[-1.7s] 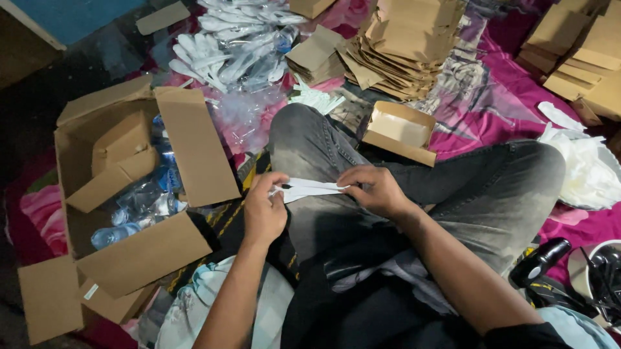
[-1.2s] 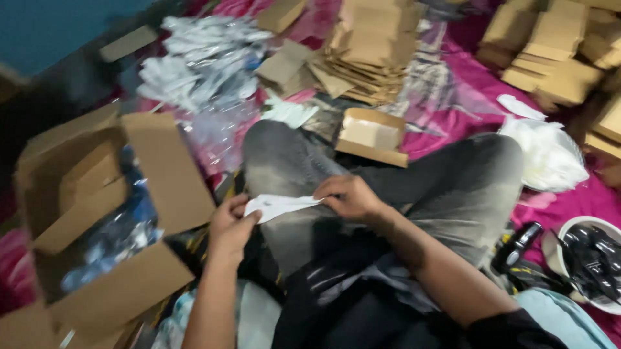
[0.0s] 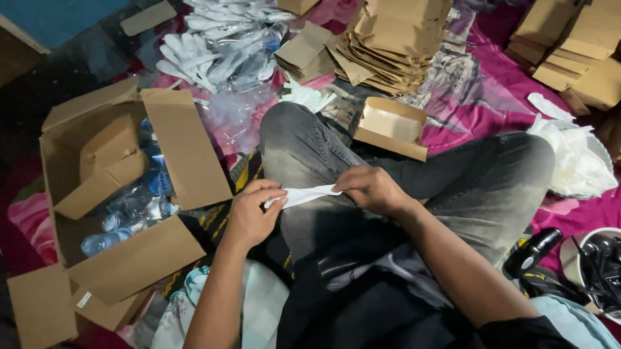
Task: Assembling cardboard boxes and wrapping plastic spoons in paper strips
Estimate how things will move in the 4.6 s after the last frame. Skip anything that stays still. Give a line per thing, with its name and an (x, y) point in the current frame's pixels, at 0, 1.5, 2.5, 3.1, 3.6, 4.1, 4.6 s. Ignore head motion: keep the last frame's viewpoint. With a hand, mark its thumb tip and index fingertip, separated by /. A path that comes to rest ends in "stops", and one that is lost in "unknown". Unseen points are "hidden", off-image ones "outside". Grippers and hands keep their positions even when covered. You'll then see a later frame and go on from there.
plastic spoon wrapped in white paper: (305, 195) (299, 198) (300, 196) (406, 145) (460, 155) (480, 164) (503, 156)
left hand: (283, 200)/(286, 192) (278, 189)/(279, 190) (283, 181)/(273, 200) (205, 147)/(209, 141) (255, 152)/(252, 154) (250, 147)/(250, 135) (218, 102)/(217, 103)
right hand: (341, 188)/(332, 192) (343, 209)/(327, 200) (343, 208)/(330, 202) (437, 172)/(434, 170) (493, 188)/(496, 185) (513, 196)/(513, 193) (533, 191)/(531, 188)

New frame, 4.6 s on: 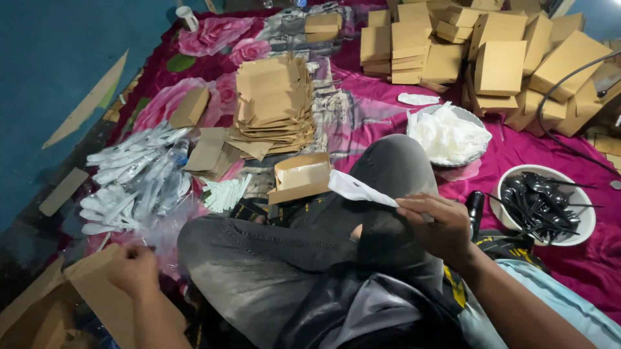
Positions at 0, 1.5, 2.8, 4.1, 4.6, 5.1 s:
plastic spoon wrapped in white paper: (362, 190) (334, 193) (337, 225) (338, 228) (340, 234) (330, 248)
clear plastic sleeve: hidden (324, 219) (302, 243) (295, 263) (304, 267) (322, 256)
left hand: (140, 246)/(140, 247) (333, 216)/(329, 205) (303, 240)/(305, 225) (321, 233)/(319, 224) (322, 240)/(324, 231) (332, 235)/(335, 236)
right hand: (396, 206)/(394, 204) (365, 219)/(367, 215) (390, 211)/(378, 217) (391, 217)/(375, 222) (388, 214)/(370, 222) (381, 226)/(367, 232)

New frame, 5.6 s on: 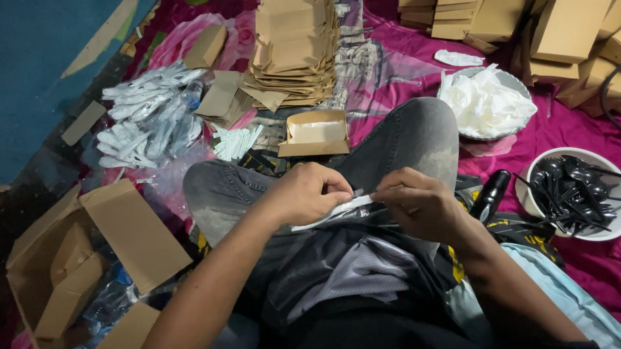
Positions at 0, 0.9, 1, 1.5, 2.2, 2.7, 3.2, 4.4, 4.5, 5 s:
plastic spoon wrapped in white paper: (336, 210) (336, 214) (337, 212) (353, 212) (293, 102) (185, 53) (144, 83) (188, 75) stops
clear plastic sleeve: (342, 213) (340, 211) (340, 209) (354, 209) (293, 102) (187, 48) (151, 79) (196, 76) (199, 76) (198, 71)
left hand: (348, 197)/(350, 197) (363, 190)/(366, 187) (363, 185)/(365, 182) (357, 192)/(363, 184) (285, 69)/(279, 53) (205, 47)/(202, 50) (149, 79)/(152, 78) (205, 73)/(200, 79) (210, 76)/(200, 75) (212, 69)/(198, 70)
right hand: (382, 198)/(371, 201) (376, 203)/(368, 187) (371, 215)/(366, 186) (356, 215)/(364, 203) (318, 77)/(319, 63) (231, 40)/(241, 24) (261, 131)/(266, 121) (289, 94)/(290, 91) (285, 84)/(284, 80) (297, 78)/(296, 70)

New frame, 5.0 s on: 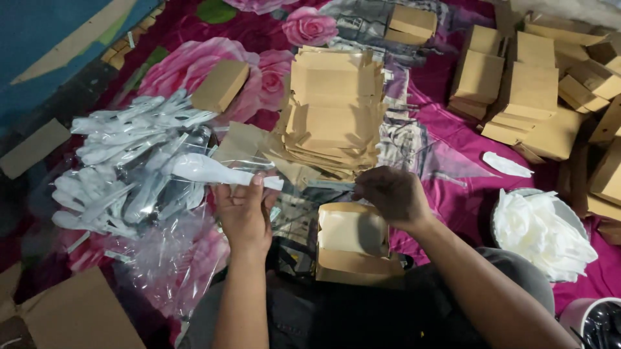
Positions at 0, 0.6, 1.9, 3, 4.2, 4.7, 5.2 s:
plastic spoon wrapped in white paper: (227, 174) (249, 179) (271, 190) (289, 192) (286, 186) (305, 190) (309, 191)
clear plastic sleeve: (237, 172) (260, 175) (278, 186) (295, 190) (290, 184) (308, 189) (312, 191)
paper-wrapped toothpick: (330, 185) (330, 178) (314, 189) (307, 192) (306, 184) (323, 189) (325, 192)
left hand: (258, 174)/(235, 167) (282, 185)/(263, 170) (303, 194)/(300, 198) (323, 200)/(319, 199) (311, 191)/(300, 185) (317, 194)/(313, 190) (315, 200)/(308, 196)
right hand: (358, 191)/(358, 180) (355, 185)/(358, 179) (338, 196)/(346, 196) (335, 209)/(348, 205) (346, 209)/(338, 185) (336, 200)/(336, 199) (330, 202)/(330, 197)

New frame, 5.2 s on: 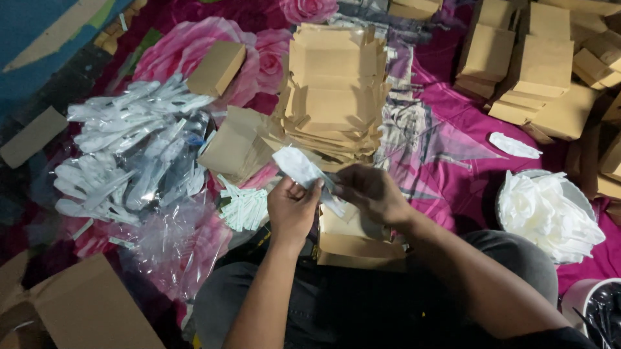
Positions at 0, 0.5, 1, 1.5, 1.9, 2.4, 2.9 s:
plastic spoon wrapped in white paper: (309, 177) (345, 194) (352, 217) (351, 216) (338, 210) (353, 217) (353, 217)
clear plastic sleeve: (311, 177) (348, 196) (354, 217) (354, 216) (339, 213) (356, 217) (356, 217)
left hand: (315, 186)/(308, 182) (333, 195)/(323, 187) (321, 212)/(314, 209) (319, 213)/(315, 212) (319, 213)/(316, 210) (317, 208)/(317, 211) (319, 208)/(314, 204)
right hand: (330, 189)/(330, 184) (357, 201)/(356, 194) (359, 221)/(358, 210) (355, 212)/(357, 202) (352, 219)/(337, 203) (349, 196)/(342, 196) (385, 207)/(382, 204)

